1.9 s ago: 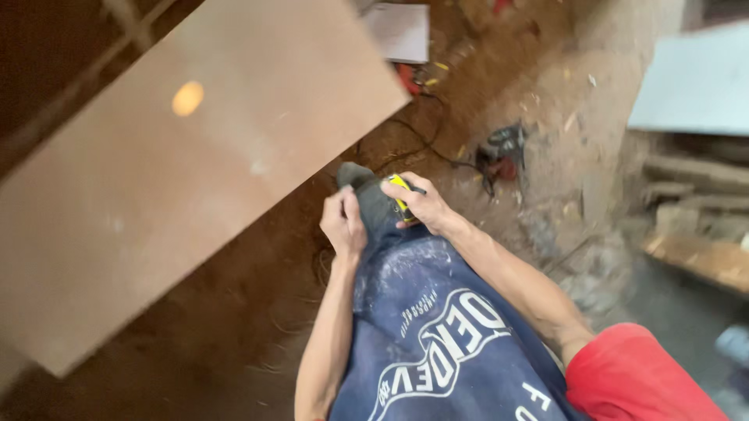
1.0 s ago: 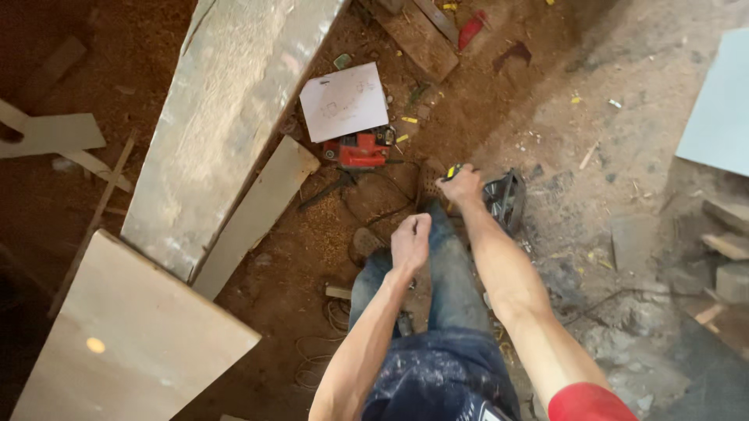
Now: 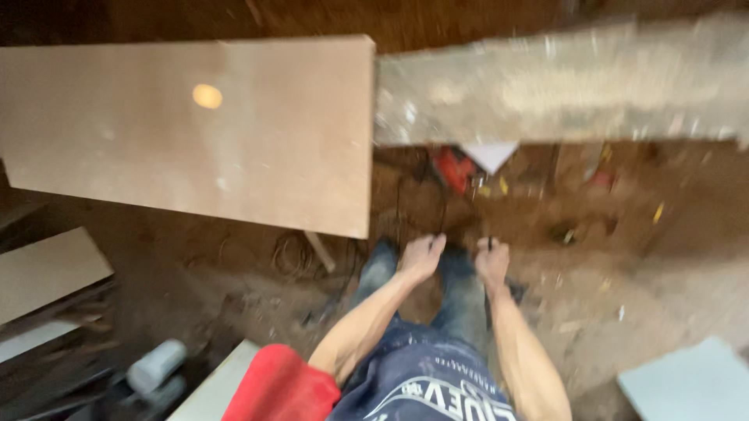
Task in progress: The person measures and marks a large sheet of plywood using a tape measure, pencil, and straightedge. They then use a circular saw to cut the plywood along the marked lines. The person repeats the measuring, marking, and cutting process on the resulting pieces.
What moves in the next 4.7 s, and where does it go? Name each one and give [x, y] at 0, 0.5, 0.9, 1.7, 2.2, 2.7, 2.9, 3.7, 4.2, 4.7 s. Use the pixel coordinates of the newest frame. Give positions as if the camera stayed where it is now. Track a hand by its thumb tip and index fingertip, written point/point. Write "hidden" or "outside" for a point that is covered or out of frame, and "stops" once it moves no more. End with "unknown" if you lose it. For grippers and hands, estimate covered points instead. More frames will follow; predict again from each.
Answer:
black marking pen: [489, 244] [384, 219] [366, 259] [196, 326] [104, 275] [34, 291] [54, 308] [129, 373] [223, 348] [314, 304]
left hand: [441, 238]/[435, 250] [312, 246]/[320, 251] [344, 361]/[341, 358] [240, 359]/[241, 354] [190, 334]/[200, 328] [181, 335]/[191, 325] [175, 334]/[184, 327] [166, 273]/[170, 269] [197, 260]/[196, 256] [263, 272]/[247, 275]
right hand: [484, 238]/[481, 236] [373, 226]/[377, 232] [366, 277]/[380, 272] [195, 341]/[210, 334] [122, 291]/[127, 286] [54, 298]/[57, 293] [67, 321]/[72, 311] [135, 361]/[143, 361] [214, 328]/[221, 329] [302, 293]/[301, 288]

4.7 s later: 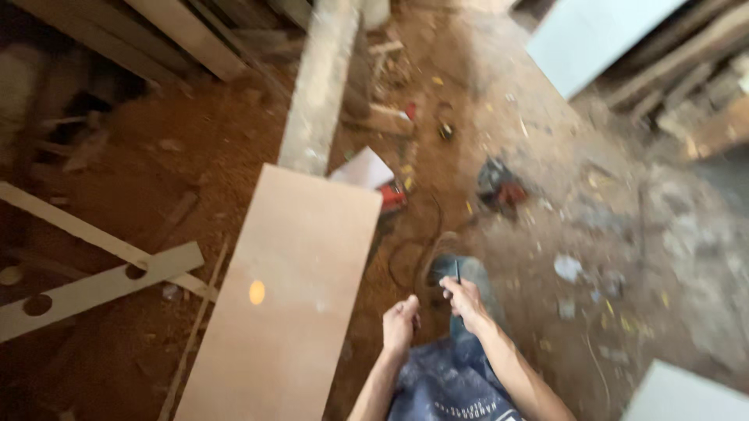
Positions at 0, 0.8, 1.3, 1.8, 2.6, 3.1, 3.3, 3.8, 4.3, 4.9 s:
black marking pen: [458, 274] [488, 31] outside outside hidden hidden hidden outside outside outside
long dark wooden straightedge: hidden outside outside outside outside outside outside outside outside [357, 110]
left hand: [413, 298]/[415, 317] [452, 26]/[440, 24] outside outside outside outside outside outside outside [383, 22]/[386, 42]
right hand: [446, 282]/[443, 286] [476, 42]/[477, 46] outside outside outside outside outside outside outside outside

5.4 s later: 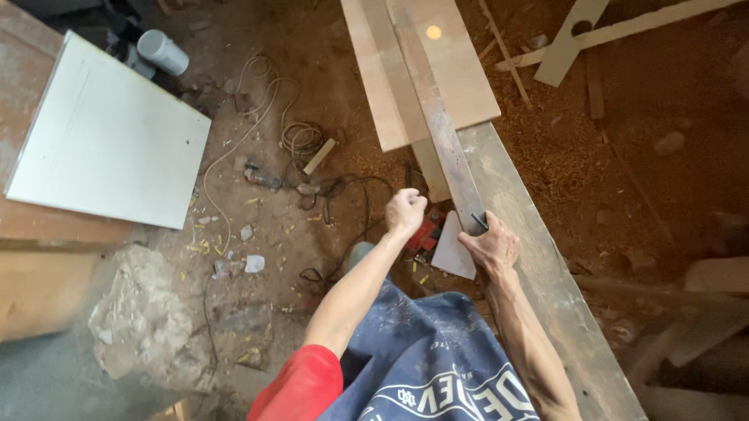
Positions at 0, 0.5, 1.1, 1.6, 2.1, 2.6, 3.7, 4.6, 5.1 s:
black marking pen: [480, 222] [460, 149] [459, 147] [456, 130] stops
long dark wooden straightedge: [459, 175] [444, 116] [449, 123] [447, 110] stops
left hand: [422, 199]/[416, 193] [411, 135]/[386, 123] [436, 72]/[409, 49] [444, 77]/[414, 50] [440, 77]/[412, 46] [437, 80]/[409, 49] [440, 76]/[411, 45] stops
right hand: [463, 235]/[485, 216] [446, 157]/[469, 138] [453, 159]/[473, 138] [444, 133]/[470, 120] [447, 133]/[471, 120] [446, 132]/[471, 118] [443, 137]/[468, 123] [445, 130]/[470, 116] [443, 135]/[467, 125]

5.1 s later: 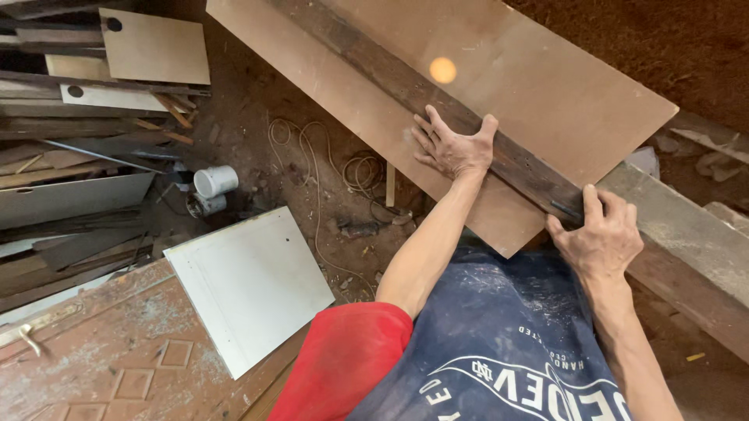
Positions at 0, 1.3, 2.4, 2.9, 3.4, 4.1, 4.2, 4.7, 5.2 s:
black marking pen: [566, 210] [577, 156] [644, 209] [582, 206] [567, 223] [570, 222] [571, 219] [529, 116] [632, 187]
long dark wooden straightedge: [532, 178] [519, 174] [529, 178] [529, 176] [532, 178] [532, 176] [533, 176] [508, 160] [531, 172]
left hand: [492, 118]/[424, 103] [486, 116]/[425, 105] [497, 151]/[438, 93] [493, 153]/[434, 94] [491, 151]/[431, 93] [491, 151]/[431, 93] [494, 150]/[432, 92] stops
right hand: [554, 218]/[586, 191] [570, 152]/[568, 150] [632, 205]/[628, 201] [567, 206]/[602, 201] [572, 224]/[594, 213] [565, 224]/[593, 213] [566, 224]/[594, 211] [521, 118]/[520, 110] [617, 187]/[616, 182]

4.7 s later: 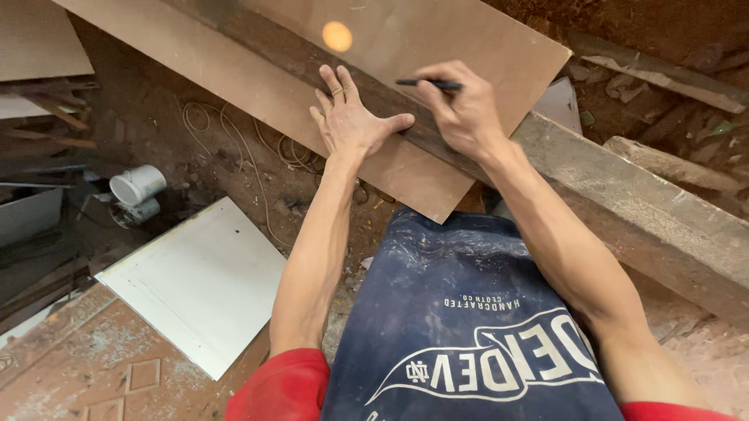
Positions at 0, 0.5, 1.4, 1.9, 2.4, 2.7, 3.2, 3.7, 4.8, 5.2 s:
black marking pen: [429, 84] [535, 146] [333, 44] outside outside outside outside outside [426, 99] [510, 171]
long dark wooden straightedge: [424, 129] [448, 137] [374, 95] [298, 56] [239, 33] [215, 16] [274, 41] [379, 103] [393, 114] [416, 120]
left hand: [411, 120]/[335, 65] [411, 116]/[337, 61] outside outside outside outside outside outside [360, 102]/[288, 42] [362, 94]/[289, 36]
right hand: [422, 87]/[420, 79] [522, 147]/[521, 142] [326, 37]/[330, 41] outside outside unknown

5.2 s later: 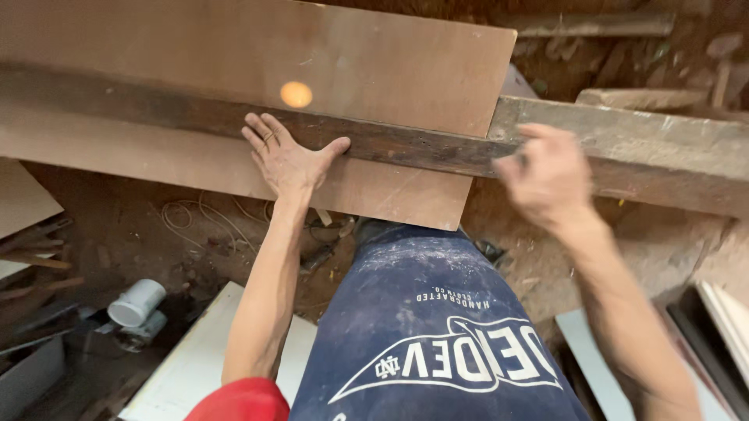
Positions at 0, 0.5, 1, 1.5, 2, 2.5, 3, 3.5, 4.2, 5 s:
black marking pen: [515, 160] [459, 200] [496, 196] [603, 249] outside outside outside outside [711, 221] hidden
long dark wooden straightedge: [404, 146] [402, 170] [423, 166] [585, 227] outside outside outside outside hidden hidden
left hand: [346, 141]/[259, 115] [352, 143]/[349, 150] [370, 129]/[364, 125] [579, 222]/[584, 183] [581, 285]/[588, 270] [741, 356]/outside outside outside [742, 212]/[725, 211] [448, 239]/[439, 245]
right hand: [503, 167]/[529, 156] [449, 194]/[463, 192] [477, 207]/[501, 193] [573, 248]/[613, 258] outside outside outside outside [722, 230]/[708, 217] [452, 234]/[477, 216]

